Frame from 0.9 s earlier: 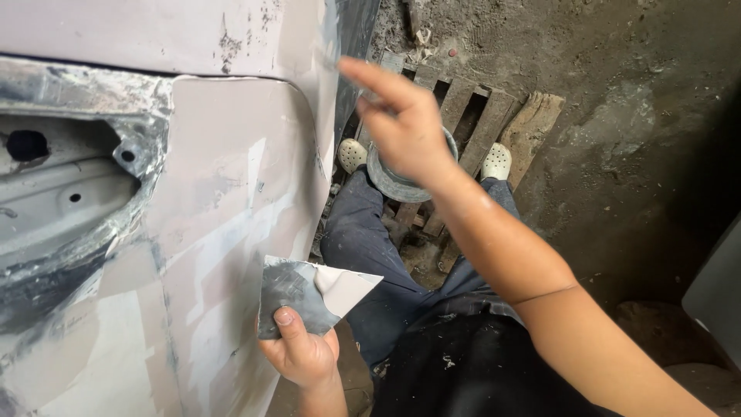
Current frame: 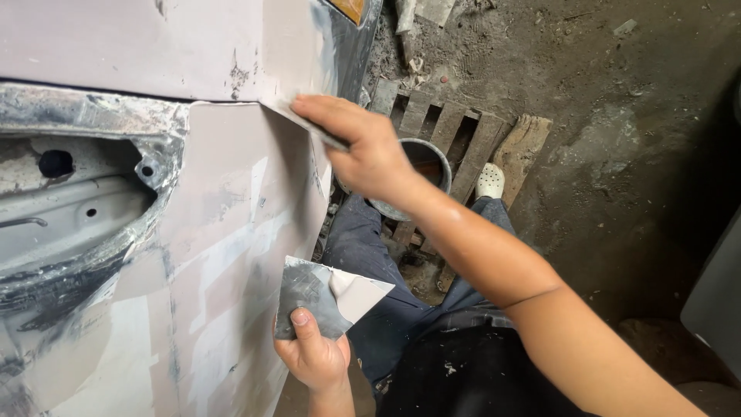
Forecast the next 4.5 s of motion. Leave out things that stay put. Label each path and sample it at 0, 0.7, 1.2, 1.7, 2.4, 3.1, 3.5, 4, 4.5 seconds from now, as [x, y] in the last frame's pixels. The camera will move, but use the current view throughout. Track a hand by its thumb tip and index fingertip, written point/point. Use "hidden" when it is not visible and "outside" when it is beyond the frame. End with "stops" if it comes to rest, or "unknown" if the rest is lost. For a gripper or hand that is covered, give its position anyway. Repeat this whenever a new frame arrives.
metal putty blade with a blob of pink filler: [322, 297] [321, 294] [322, 291] [327, 295] [330, 222] [394, 221] [371, 192] [325, 255] [344, 242]
rectangular metal filler spreader: [306, 123] [331, 63] [324, 64] [267, 26] [350, 226] [429, 194] [431, 163] [402, 135] [256, 51]
left hand: [296, 316]/[307, 292] [298, 311]/[303, 286] [300, 309]/[306, 284] [301, 315]/[310, 289] [300, 242]/[311, 214] [383, 231]/[371, 202] [339, 210]/[344, 178] [327, 276]/[325, 247] [336, 266]/[340, 241]
right hand: [332, 121]/[304, 85] [346, 79]/[330, 39] [343, 81]/[327, 37] [286, 64]/outside [402, 267]/[371, 217] [448, 243]/[418, 220] [459, 207]/[427, 179] [430, 163]/[397, 162] [294, 58]/[262, 82]

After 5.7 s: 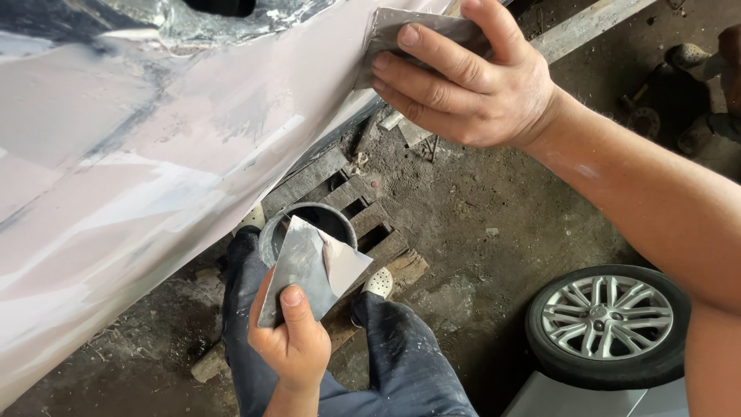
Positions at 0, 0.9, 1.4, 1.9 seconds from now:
metal putty blade with a blob of pink filler: [313, 266] [345, 235] [298, 273] [301, 263]
rectangular metal filler spreader: [419, 49] [463, 217] [495, 113] outside
left hand: [291, 287]/[300, 264] [306, 247]/[315, 217] [276, 314]/[282, 273] [274, 292]/[285, 256]
right hand: [408, 82]/[376, 73] [460, 271]/[435, 233] [482, 173]/[456, 154] outside

